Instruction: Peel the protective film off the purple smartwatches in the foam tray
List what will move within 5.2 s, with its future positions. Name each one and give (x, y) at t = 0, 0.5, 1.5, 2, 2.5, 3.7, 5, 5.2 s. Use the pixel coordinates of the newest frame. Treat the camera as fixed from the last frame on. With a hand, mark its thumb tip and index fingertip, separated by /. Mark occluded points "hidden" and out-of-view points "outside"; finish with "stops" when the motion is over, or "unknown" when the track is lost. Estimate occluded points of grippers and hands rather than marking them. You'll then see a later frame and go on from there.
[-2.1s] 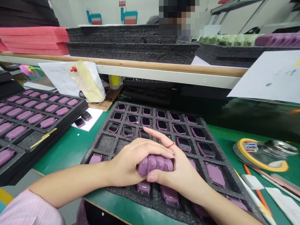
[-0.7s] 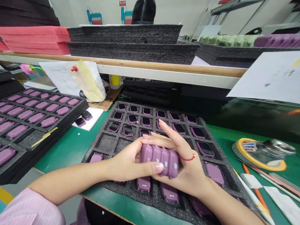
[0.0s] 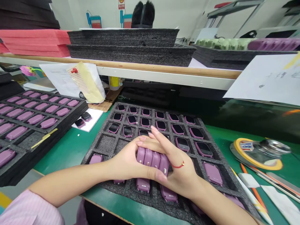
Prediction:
purple smartwatch: (164, 164) (161, 159) (164, 165) (164, 165) (165, 163) (151, 146) (152, 155) (151, 154)
purple smartwatch: (156, 161) (153, 158) (155, 163) (155, 163) (157, 161) (142, 146) (141, 152) (140, 152)
purple smartwatch: (148, 157) (146, 157) (147, 162) (147, 163) (149, 163) (136, 146) (134, 151) (134, 152)
purple smartwatch: (141, 156) (138, 156) (139, 162) (139, 163) (141, 164) (130, 143) (129, 146) (128, 147)
left hand: (167, 180)/(161, 146) (165, 177)/(162, 142) (164, 184)/(165, 149) (161, 176)/(167, 149) (164, 178)/(168, 150) (147, 137)/(158, 142) (143, 143)/(157, 142) (142, 143)/(156, 141)
right hand: (142, 168)/(154, 128) (149, 174)/(145, 137) (181, 136)/(156, 127) (168, 138)/(144, 133) (149, 172)/(144, 128) (153, 150)/(157, 149) (177, 182)/(164, 174) (169, 178)/(152, 170)

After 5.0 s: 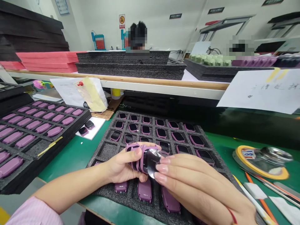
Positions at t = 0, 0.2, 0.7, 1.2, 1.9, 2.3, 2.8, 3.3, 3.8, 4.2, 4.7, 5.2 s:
purple smartwatch: (151, 161) (151, 160) (152, 157) (154, 150) hidden hidden (183, 171) hidden hidden hidden hidden hidden
purple smartwatch: (141, 159) (140, 159) (140, 155) (142, 147) (144, 153) (148, 159) (146, 158) (146, 158) (151, 160) (148, 161) (166, 166) (165, 167)
purple smartwatch: (135, 157) (135, 158) (135, 155) (136, 147) (136, 154) (139, 159) (136, 158) (137, 158) (138, 155) (137, 156) (138, 147) (146, 156)
purple smartwatch: (130, 153) (130, 154) (130, 150) (131, 145) (132, 155) (134, 160) (132, 159) (132, 158) (132, 151) (132, 151) (131, 151) (137, 159)
left hand: (142, 149)/(157, 149) (142, 149)/(156, 148) (145, 145)/(152, 147) (147, 140)/(148, 138) (143, 134)/(152, 150) (147, 138)/(157, 155) (148, 140)/(157, 153) (144, 138)/(155, 153) (148, 141)/(151, 156) (149, 142)/(155, 161) (140, 132)/(146, 143) (147, 138)/(153, 160)
right hand: (175, 187)/(160, 177) (167, 184)/(151, 174) (149, 167)/(152, 145) (153, 156)/(153, 139) (146, 162)/(151, 157) (167, 145)/(168, 151) (171, 139)/(171, 138) (159, 175)/(145, 170) (144, 169)/(147, 148) (147, 167)/(147, 147) (166, 167)/(161, 155) (148, 162)/(151, 164)

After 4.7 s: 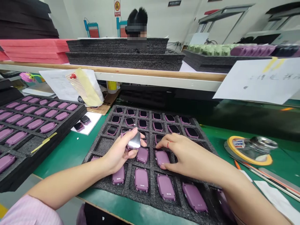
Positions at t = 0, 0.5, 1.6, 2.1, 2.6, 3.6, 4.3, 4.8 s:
purple smartwatch: (134, 141) (142, 149) (143, 151) (146, 157) (147, 146) hidden hidden hidden
purple smartwatch: (128, 145) (133, 151) (130, 152) (131, 148) (130, 155) (135, 149) (138, 147) (141, 150)
left hand: (136, 126)/(142, 136) (143, 131)/(149, 153) (141, 130)/(151, 147) (144, 136)/(149, 153) (144, 132)/(150, 154) (140, 128)/(151, 148) (140, 128)/(151, 148) (141, 130)/(162, 147)
right hand: (162, 159)/(157, 147) (144, 155)/(147, 157) (155, 166)/(145, 162) (139, 164)/(141, 141) (148, 150)/(147, 135) (140, 158)/(145, 154) (144, 153)/(147, 155) (174, 125)/(176, 126)

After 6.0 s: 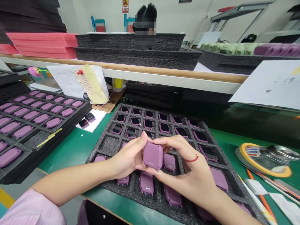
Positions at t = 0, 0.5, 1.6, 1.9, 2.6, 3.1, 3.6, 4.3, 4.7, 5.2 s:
purple smartwatch: (153, 156) (148, 148) (108, 143) stops
stack of four purple smartwatches: hidden hidden (186, 140) (185, 143) (208, 150) (159, 144) (152, 147) (163, 158) (163, 158) (159, 157)
left hand: (152, 132)/(154, 149) (148, 126)/(152, 143) (117, 130)/(116, 132) (149, 138)/(147, 134) (165, 143)/(158, 148) (153, 127)/(156, 138) (157, 133)/(158, 141) (176, 179)/(169, 148) (175, 178)/(168, 146) (174, 174)/(164, 146)
right hand: (148, 163)/(153, 142) (150, 160)/(156, 128) (188, 147)/(176, 134) (181, 149)/(178, 139) (217, 158)/(197, 144) (161, 149)/(155, 131) (149, 154)/(146, 132) (150, 170)/(161, 130) (151, 171)/(160, 128) (149, 162)/(157, 128)

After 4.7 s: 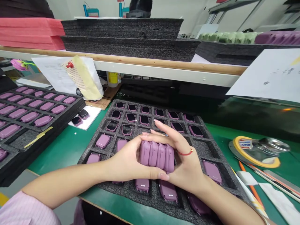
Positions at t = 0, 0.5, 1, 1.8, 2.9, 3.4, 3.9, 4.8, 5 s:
stack of four purple smartwatches: (157, 156) (153, 155) (155, 155) (156, 158) (154, 162) (159, 155) (159, 155) (154, 156) (154, 155)
left hand: (170, 176)/(163, 143) (169, 172)/(159, 143) (171, 181)/(158, 144) (175, 189)/(160, 143) (169, 181)/(170, 151) (174, 183)/(167, 137) (171, 176)/(169, 146) (162, 160)/(156, 140) (159, 158)/(154, 142)
right hand: (144, 170)/(154, 125) (143, 160)/(151, 125) (141, 163)/(154, 122) (142, 167)/(153, 127) (147, 170)/(144, 126) (145, 163)/(166, 116) (144, 166)/(166, 117) (143, 161)/(157, 122) (143, 160)/(157, 120)

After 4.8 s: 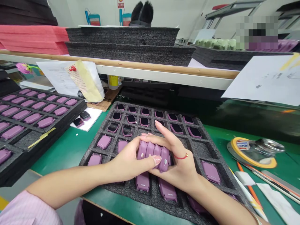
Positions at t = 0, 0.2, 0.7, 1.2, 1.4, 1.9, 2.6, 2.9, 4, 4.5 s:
stack of four purple smartwatches: (154, 156) (154, 154) (155, 155) (155, 156) (155, 156) (155, 155) (155, 156) (152, 154) (153, 165) (155, 155)
left hand: (162, 159)/(156, 140) (159, 157)/(154, 142) (156, 162)/(152, 142) (157, 163)/(153, 142) (160, 157)/(154, 143) (168, 176)/(158, 144) (168, 180)/(157, 143) (170, 171)/(155, 144) (163, 175)/(167, 154) (173, 184)/(161, 135)
right hand: (144, 160)/(157, 122) (143, 159)/(157, 121) (142, 162)/(157, 123) (143, 163)/(157, 124) (144, 160)/(157, 122) (143, 165)/(159, 120) (143, 168)/(158, 121) (142, 161)/(155, 124) (163, 165)/(144, 129) (143, 160)/(156, 119)

